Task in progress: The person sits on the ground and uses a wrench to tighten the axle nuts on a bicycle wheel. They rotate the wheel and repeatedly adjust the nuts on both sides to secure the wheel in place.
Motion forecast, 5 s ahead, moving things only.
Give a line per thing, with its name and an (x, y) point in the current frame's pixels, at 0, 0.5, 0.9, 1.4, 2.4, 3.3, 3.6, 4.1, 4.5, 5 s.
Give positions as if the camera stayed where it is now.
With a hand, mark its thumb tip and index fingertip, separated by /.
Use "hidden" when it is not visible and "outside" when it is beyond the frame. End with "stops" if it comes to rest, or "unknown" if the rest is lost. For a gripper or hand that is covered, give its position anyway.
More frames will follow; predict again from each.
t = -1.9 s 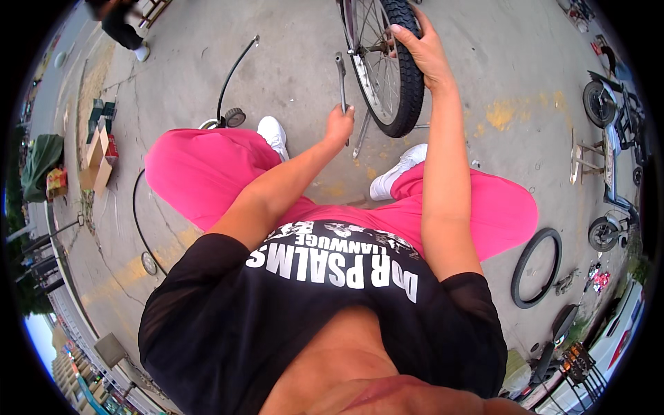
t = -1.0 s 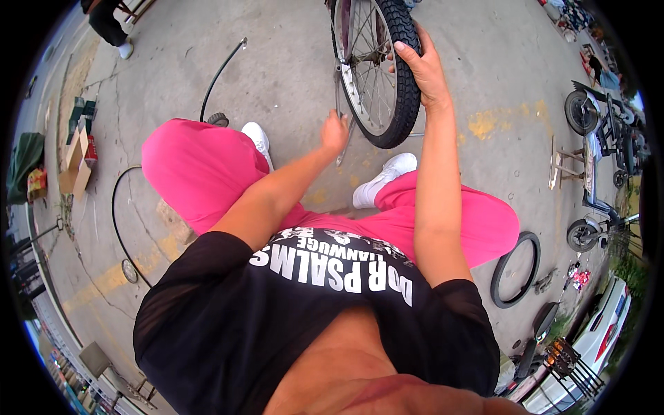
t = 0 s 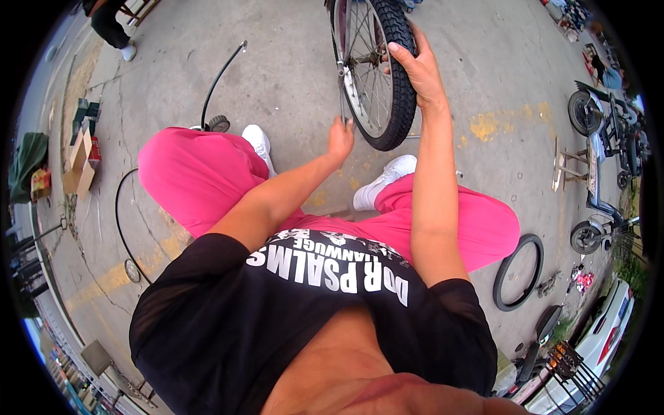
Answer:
adjustable steel wrench: (342, 108) (343, 103) (333, 113) (337, 106) (339, 104) (343, 100) (350, 87) (346, 77) (328, 27) (315, 48)
spoked bicycle wheel with black tire: (375, 60) (371, 58) (372, 58) (380, 62) (378, 63) (380, 61) (390, 64) (391, 63) (388, 53) (380, 44)
left hand: (349, 120)/(343, 122) (349, 112)/(346, 115) (344, 120)/(342, 123) (347, 115)/(347, 121) (350, 113)/(342, 109) (352, 110)/(348, 108) (354, 84)/(356, 81) (359, 84)/(348, 75) (341, 6)/(331, 16) (315, 24)/(312, 22)

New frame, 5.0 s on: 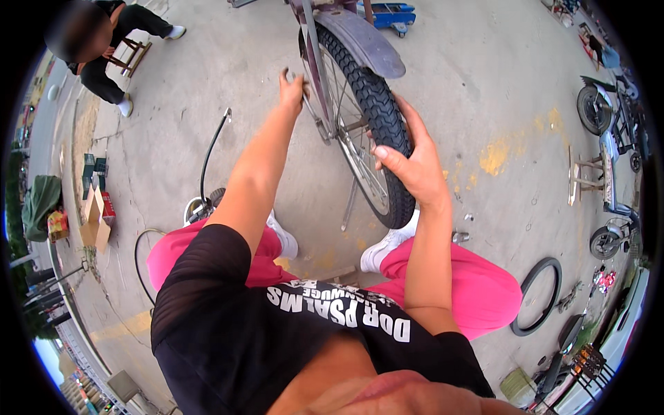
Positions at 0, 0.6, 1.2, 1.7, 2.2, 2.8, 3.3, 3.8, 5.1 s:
adjustable steel wrench: (305, 103) (320, 153) (331, 189) (291, 102) (300, 115) (335, 160) (328, 171) (329, 200) (385, 125)
spoked bicycle wheel with black tire: (363, 124) (368, 131) (376, 148) (385, 155) (378, 143) (379, 148) (390, 165) (381, 167) (360, 140)
left hand: (300, 75)/(297, 72) (315, 153)/(327, 164) (322, 190)/(327, 174) (278, 84)/(281, 81) (293, 102)/(286, 97) (351, 174)/(350, 176) (332, 167)/(338, 174) (345, 204)/(337, 195) (396, 153)/(363, 117)
right hand: (377, 150)/(390, 101) (377, 145)/(388, 95) (355, 136)/(372, 83) (370, 139)/(383, 84) (376, 149)/(384, 97) (377, 141)/(386, 90) (383, 126)/(398, 86) (300, 179)/(327, 134) (381, 131)/(377, 130)

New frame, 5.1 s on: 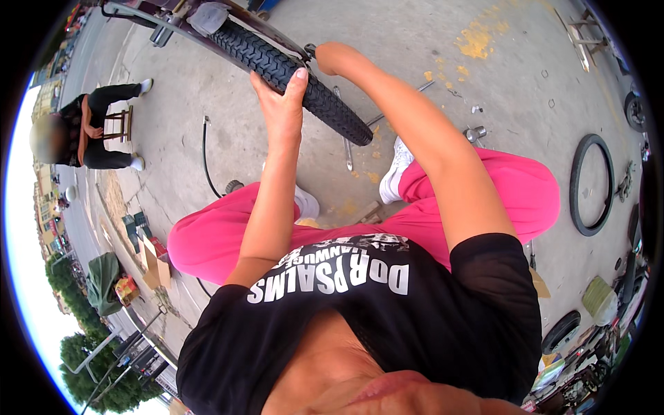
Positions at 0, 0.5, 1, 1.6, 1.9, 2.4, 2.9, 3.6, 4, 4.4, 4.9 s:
adjustable steel wrench: (324, 56) (340, 77) (342, 77) (280, 33) (292, 19) (349, 75) (302, 15) (378, 89) stops
spoked bicycle wheel with black tire: (290, 79) (288, 83) (294, 87) (295, 100) (311, 76) (305, 71) (297, 93) (309, 70) (313, 62) (315, 61) (316, 66)
left hand: (303, 70)/(271, 60) (301, 77)/(275, 64) (311, 84)/(284, 70) (309, 105)/(284, 88) (316, 85)/(274, 68) (311, 82)/(273, 64) (296, 100)/(272, 75) (227, 81)/(235, 74) (211, 39)/(221, 39) (224, 27)/(235, 28) (217, 30)/(231, 31)
right hand: (329, 63)/(328, 65) (335, 78)/(339, 82) (340, 84)/(345, 84) (274, 24)/(274, 21) (316, 15)/(317, 13) (352, 82)/(352, 80) (309, 8)/(311, 3) (342, 61)/(352, 64) (314, 48)/(318, 53) (314, 49)/(311, 53) (319, 38)/(320, 44)

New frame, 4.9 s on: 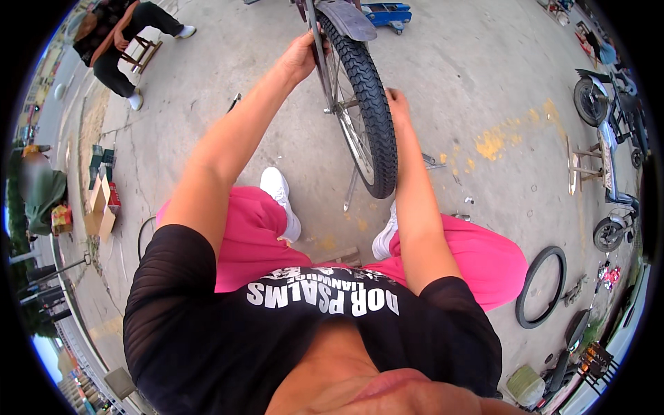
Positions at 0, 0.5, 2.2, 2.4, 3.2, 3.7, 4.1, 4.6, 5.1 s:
spoked bicycle wheel with black tire: (359, 106) (352, 107) (347, 94) (338, 96) (340, 97) (346, 96) (329, 95) (328, 99) (329, 105)
right hand: (383, 85)/(378, 90) (368, 85)/(351, 93) (370, 155)/(368, 158) (362, 158)/(362, 158) (358, 158)/(359, 158) (361, 156)/(361, 158) (360, 159)/(358, 159) stops

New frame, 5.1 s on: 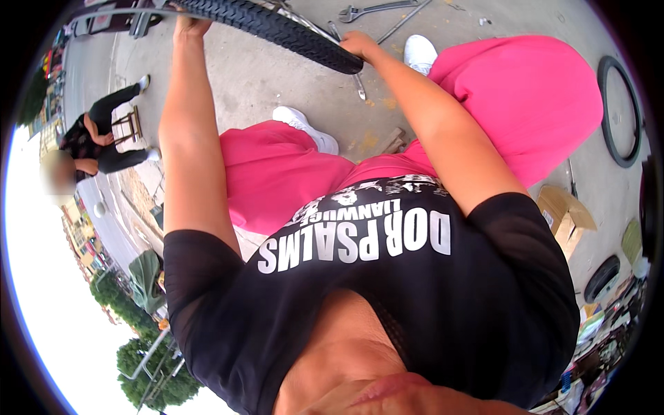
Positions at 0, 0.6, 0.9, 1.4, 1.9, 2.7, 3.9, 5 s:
adjustable steel wrench: (378, 8) (378, 8) (378, 8) (381, 13) (336, 7) (329, 7) outside (346, 13)
spoked bicycle wheel with black tire: (282, 27) (290, 16) (287, 16) (279, 28) stops
left hand: outside outside outside (192, 6)/(202, 4) outside outside (191, 5)/outside (192, 5)/(201, 2)
right hand: (338, 49)/(343, 46) (345, 48)/(349, 48) (353, 36)/(356, 35) (376, 15)/(374, 11) (328, 10)/(339, 16) (323, 13)/(336, 14) (334, 6)/(327, 7) (324, 9)/(328, 4)

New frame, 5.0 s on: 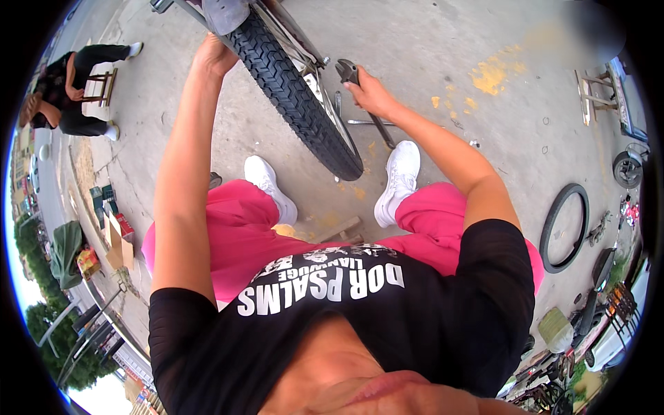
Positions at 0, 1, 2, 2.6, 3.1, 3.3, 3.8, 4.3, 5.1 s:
adjustable steel wrench: (366, 104) (372, 96) (344, 76) (345, 73) (359, 81) (356, 92) (348, 85) (346, 84) (352, 76)
left hand: (232, 15)/(242, 16) (235, 4)/(256, 2) (233, 7)/(249, 6) (242, 7)/(252, 10) stops
right hand: (347, 85)/(353, 80) (341, 79)/(351, 75) (330, 52)/(337, 62) (327, 54)/(332, 62) (340, 58)/(345, 70) (346, 83)/(353, 84) (339, 78)/(346, 72) (333, 77)/(342, 76) (367, 88)/(357, 79)

